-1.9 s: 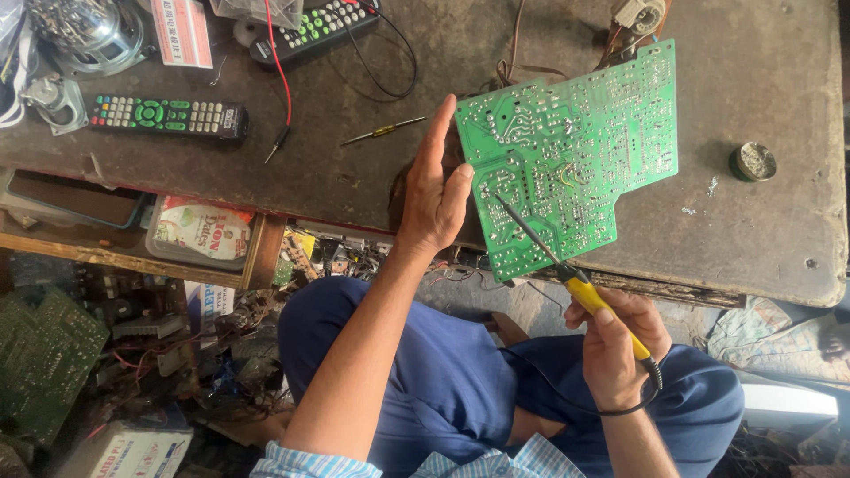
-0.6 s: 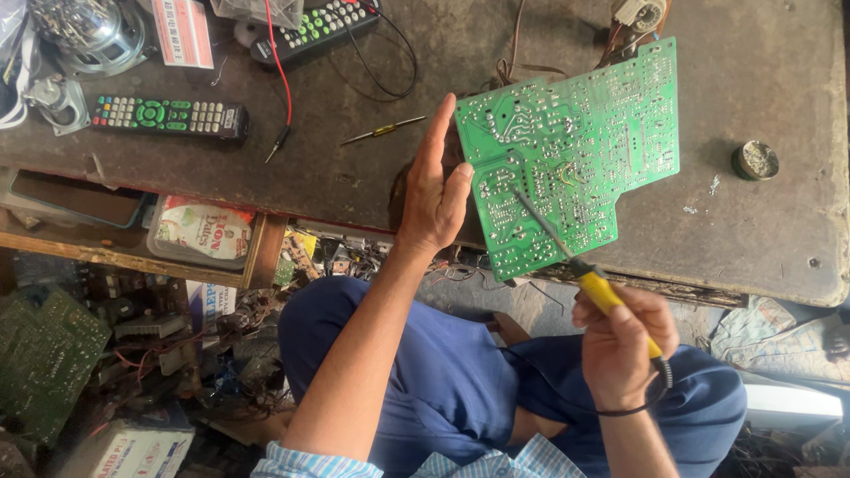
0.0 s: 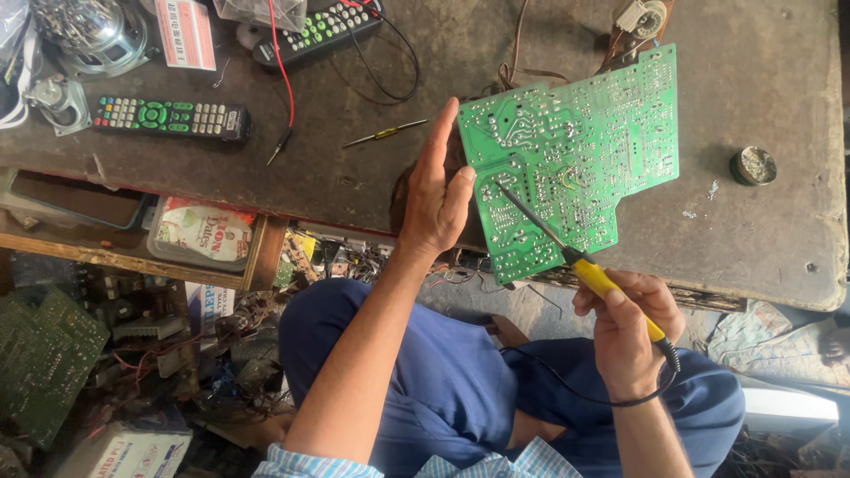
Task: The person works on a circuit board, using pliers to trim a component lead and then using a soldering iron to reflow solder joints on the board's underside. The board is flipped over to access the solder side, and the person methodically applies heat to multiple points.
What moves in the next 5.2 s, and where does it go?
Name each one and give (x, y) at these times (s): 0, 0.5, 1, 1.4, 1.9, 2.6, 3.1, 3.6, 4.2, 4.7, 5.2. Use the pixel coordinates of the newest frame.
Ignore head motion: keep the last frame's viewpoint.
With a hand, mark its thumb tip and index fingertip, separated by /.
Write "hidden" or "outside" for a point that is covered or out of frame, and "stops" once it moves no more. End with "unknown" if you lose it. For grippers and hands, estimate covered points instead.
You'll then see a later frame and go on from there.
yellow-handled soldering iron: (580, 264) (578, 262) (577, 261) (577, 261) (579, 262) (846, 234) (820, 239) (659, 265) (587, 255) (585, 252) (645, 242)
right hand: (616, 294)/(612, 278) (613, 290)/(609, 276) (613, 289)/(609, 272) (616, 289)/(611, 273) (616, 290)/(612, 273) outside (847, 271)/(842, 257) (699, 296)/(692, 289) (627, 281)/(619, 271) (626, 277)/(619, 261) (688, 277)/(681, 268)

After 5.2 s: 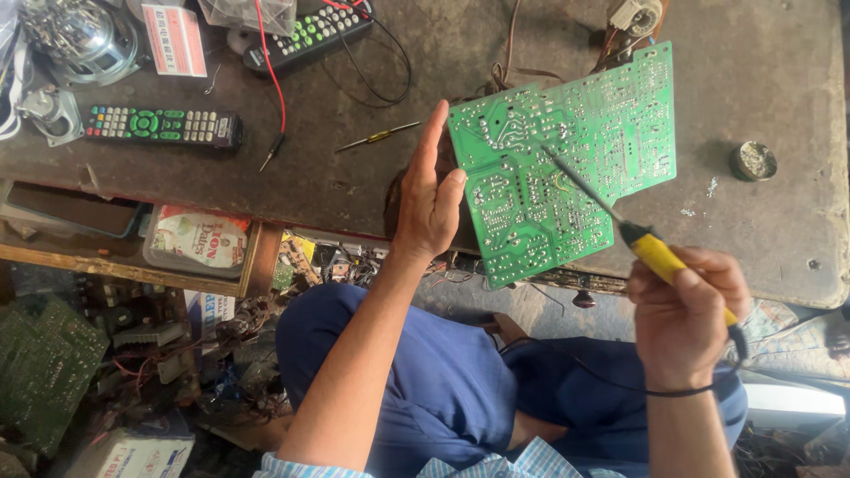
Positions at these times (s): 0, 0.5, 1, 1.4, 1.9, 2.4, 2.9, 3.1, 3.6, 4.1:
yellow-handled soldering iron: (641, 243) (601, 292) (598, 281) (615, 281) (597, 286) (593, 279) (594, 279) (595, 280) (610, 280) outside
right hand: (685, 278)/(678, 269) (640, 319)/(635, 307) (633, 305)/(628, 293) (652, 310)/(647, 296) (636, 312)/(630, 296) (636, 302)/(626, 287) (636, 302)/(628, 292) (636, 303)/(628, 291) (652, 305)/(641, 295) outside

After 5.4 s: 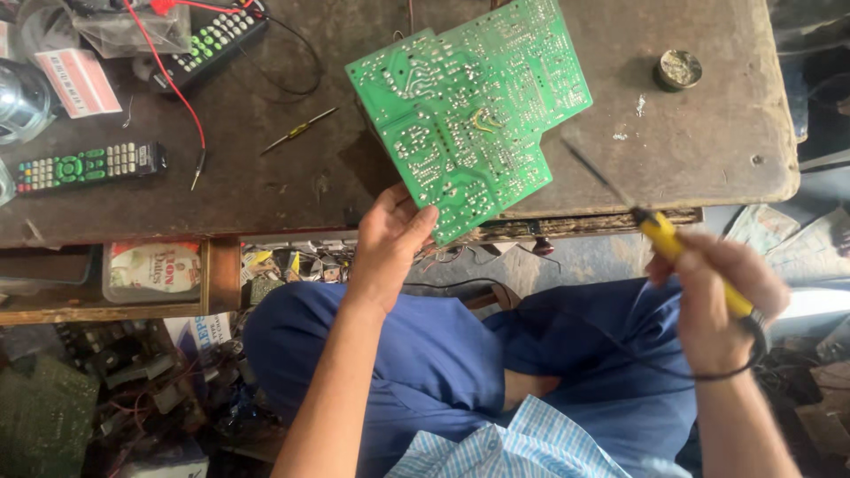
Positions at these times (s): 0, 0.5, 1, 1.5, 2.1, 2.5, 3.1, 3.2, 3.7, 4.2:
yellow-handled soldering iron: (652, 226) (661, 220) (561, 261) (543, 250) (532, 242) (536, 242) (530, 257) stops
left hand: (433, 209)/(428, 182) (434, 212)/(417, 162) (432, 210)/(416, 156) (427, 208)/(410, 154) (409, 203)/(400, 151) (397, 212)/(407, 171) (401, 219)/(407, 176) stops
right hand: (698, 261)/(692, 255) (707, 298)/(696, 256) (580, 291)/(593, 265) (567, 278)/(572, 250) (559, 270)/(560, 241) (565, 271)/(565, 242) (556, 284)/(558, 254) stops

